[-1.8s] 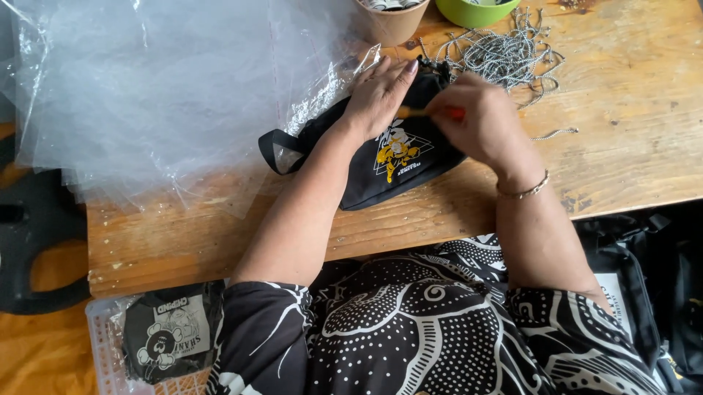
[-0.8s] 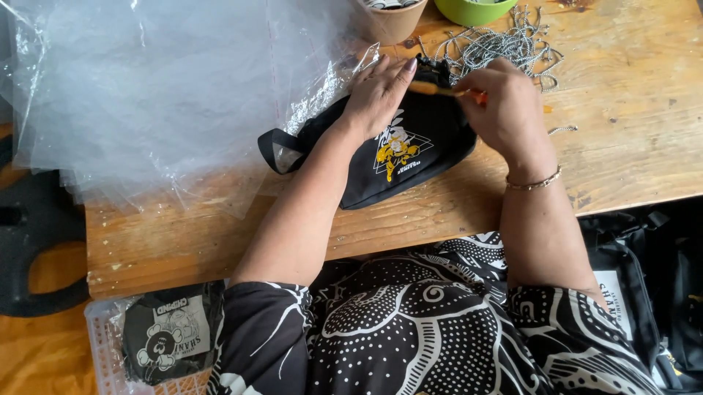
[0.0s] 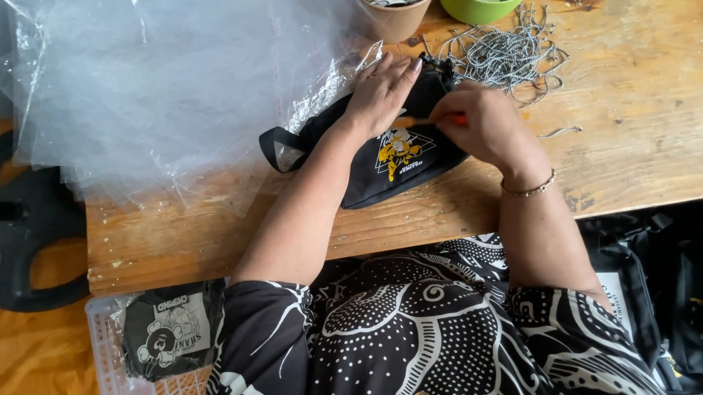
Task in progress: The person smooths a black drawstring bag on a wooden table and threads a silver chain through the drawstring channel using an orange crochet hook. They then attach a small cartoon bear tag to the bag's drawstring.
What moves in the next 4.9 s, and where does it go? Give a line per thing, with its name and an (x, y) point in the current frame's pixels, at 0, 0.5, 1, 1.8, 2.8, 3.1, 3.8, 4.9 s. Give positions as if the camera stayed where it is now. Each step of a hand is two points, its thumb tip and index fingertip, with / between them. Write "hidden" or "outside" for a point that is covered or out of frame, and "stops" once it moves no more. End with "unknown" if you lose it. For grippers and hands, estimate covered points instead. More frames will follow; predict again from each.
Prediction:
orange toothbrush: (458, 118) (469, 113) (479, 104) (464, 115) (462, 118) (498, 93) (467, 116) (471, 116)
right hand: (445, 124)/(432, 119) (451, 117)/(442, 113) (465, 105)/(455, 99) (448, 118)/(438, 114) (443, 125)/(432, 120) (480, 97)/(476, 87) (445, 122)/(437, 116) (447, 125)/(441, 120)

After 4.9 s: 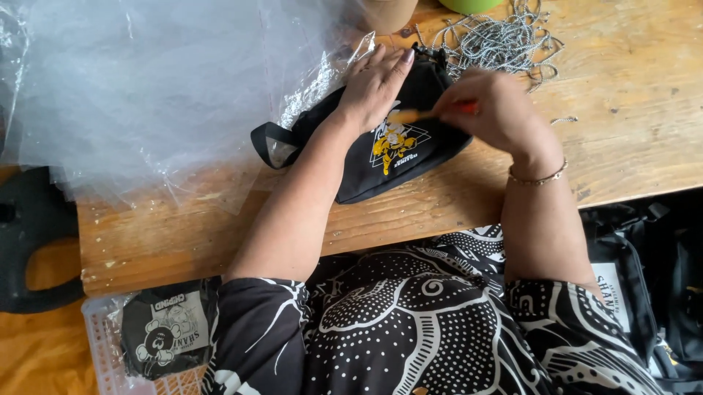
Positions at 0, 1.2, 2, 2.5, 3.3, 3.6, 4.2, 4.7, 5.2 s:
black pouch with yellow and white print: (382, 135) (384, 133) (384, 136) (384, 136) (388, 141) (392, 146) (392, 148) (390, 153) (391, 162)
orange toothbrush: (464, 108) (534, 81) (530, 106) (532, 100) stops
left hand: (409, 59)/(414, 51) (408, 72)/(404, 57) (402, 76)/(394, 74) (403, 72)/(396, 73) (418, 79)/(402, 80) (426, 87)/(413, 86) (419, 87)/(414, 88) (419, 97)/(410, 94) (414, 118)/(386, 120)
right hand: (442, 117)/(435, 112) (523, 89)/(522, 80) (528, 100)/(530, 91) (445, 84)/(468, 44) (435, 100)/(442, 46) (438, 79)/(435, 45) (431, 90)/(434, 60) (431, 70)/(425, 60) (461, 54)/(405, 82)

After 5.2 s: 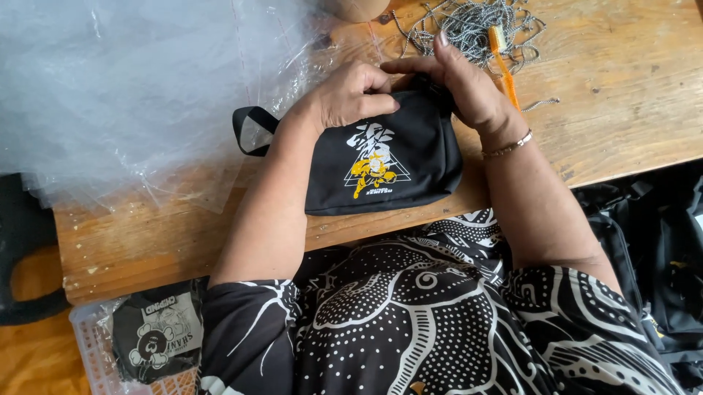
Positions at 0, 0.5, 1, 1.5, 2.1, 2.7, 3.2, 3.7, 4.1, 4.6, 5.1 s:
black pouch with yellow and white print: (373, 151) (370, 137) (371, 140) (373, 142) (377, 139) (377, 140) (375, 141) stops
brown cartoon skull-and-bones tag: hidden hidden hidden hidden hidden hidden hidden hidden (393, 91) (392, 99) (389, 110)
left hand: (395, 106)/(366, 109) (386, 81)/(378, 78) (393, 86)/(381, 79) (396, 76)/(387, 78) (398, 76)/(384, 89) (398, 78)/(381, 87) (396, 79)/(383, 88) (390, 76)/(384, 86) (364, 33)/(380, 38) (392, 74)/(375, 87) (394, 88)/(378, 89)
right hand: (437, 37)/(384, 69) (444, 22)/(420, 26) (421, 36)/(399, 42) (398, 61)/(405, 55) outside/(408, 1) unknown

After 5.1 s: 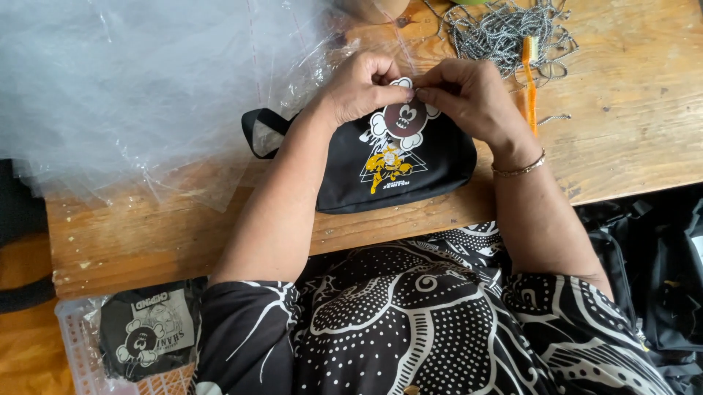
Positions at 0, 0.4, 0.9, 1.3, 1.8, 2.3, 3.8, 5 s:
brown cartoon skull-and-bones tag: (404, 115) (412, 121) (409, 115) (409, 113) (410, 112) (409, 108) (408, 109) (418, 103)
short silver ball chain: hidden hidden hidden hidden hidden (529, 31) (542, 19) (420, 73)
left hand: (411, 94)/(395, 94) (416, 89)/(407, 98) (406, 91)/(406, 93) (410, 89)/(404, 94) (409, 87)/(403, 92) (409, 85)/(401, 89) (409, 86)/(401, 90) (412, 77)/(413, 84)
right hand: (418, 96)/(415, 87) (419, 96)/(418, 88) (440, 59)/(438, 57) (456, 62)/(461, 45) (477, 48)/(480, 52) outside/(521, 2) outside (426, 78)/(426, 73)

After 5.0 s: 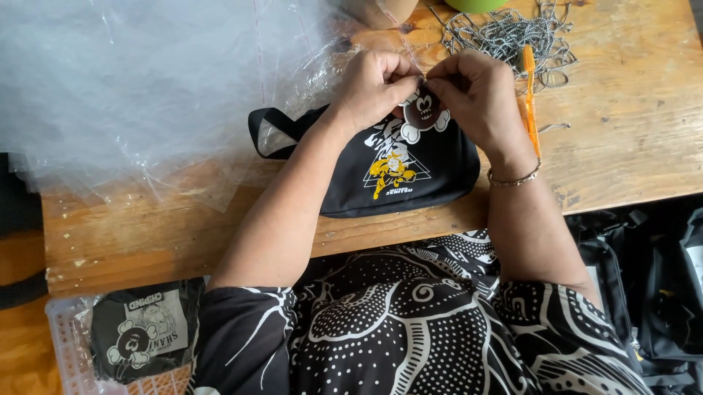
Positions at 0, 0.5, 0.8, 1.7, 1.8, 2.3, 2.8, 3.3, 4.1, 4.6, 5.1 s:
left hand: (418, 82)/(418, 90) (417, 83)/(422, 84) (417, 85)/(424, 84) (422, 80)/(426, 75) (421, 78)/(426, 74) (427, 72)/(423, 76) (420, 68)/(420, 76) (417, 79)/(428, 75) (428, 74)/(429, 74) (423, 72)/(425, 80) (424, 70)/(423, 83)

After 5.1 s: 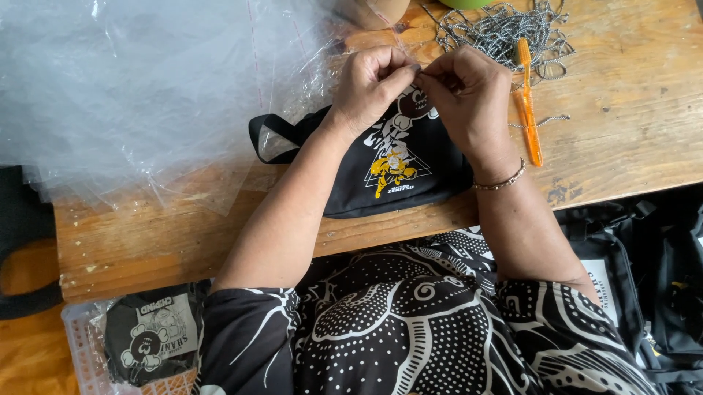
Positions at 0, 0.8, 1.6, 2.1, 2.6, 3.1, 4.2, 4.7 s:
left hand: (417, 68)/(416, 80) (415, 61)/(414, 71) (422, 64)/(424, 67) (424, 68)/(428, 69) (424, 73)/(431, 67) (420, 70)/(430, 65) (412, 62)/(413, 58) (415, 62)/(416, 50)
right hand: (415, 74)/(429, 76) (423, 74)/(429, 79) (425, 70)/(436, 81) (431, 68)/(439, 79) (435, 65)/(439, 75) (431, 67)/(439, 76) stops

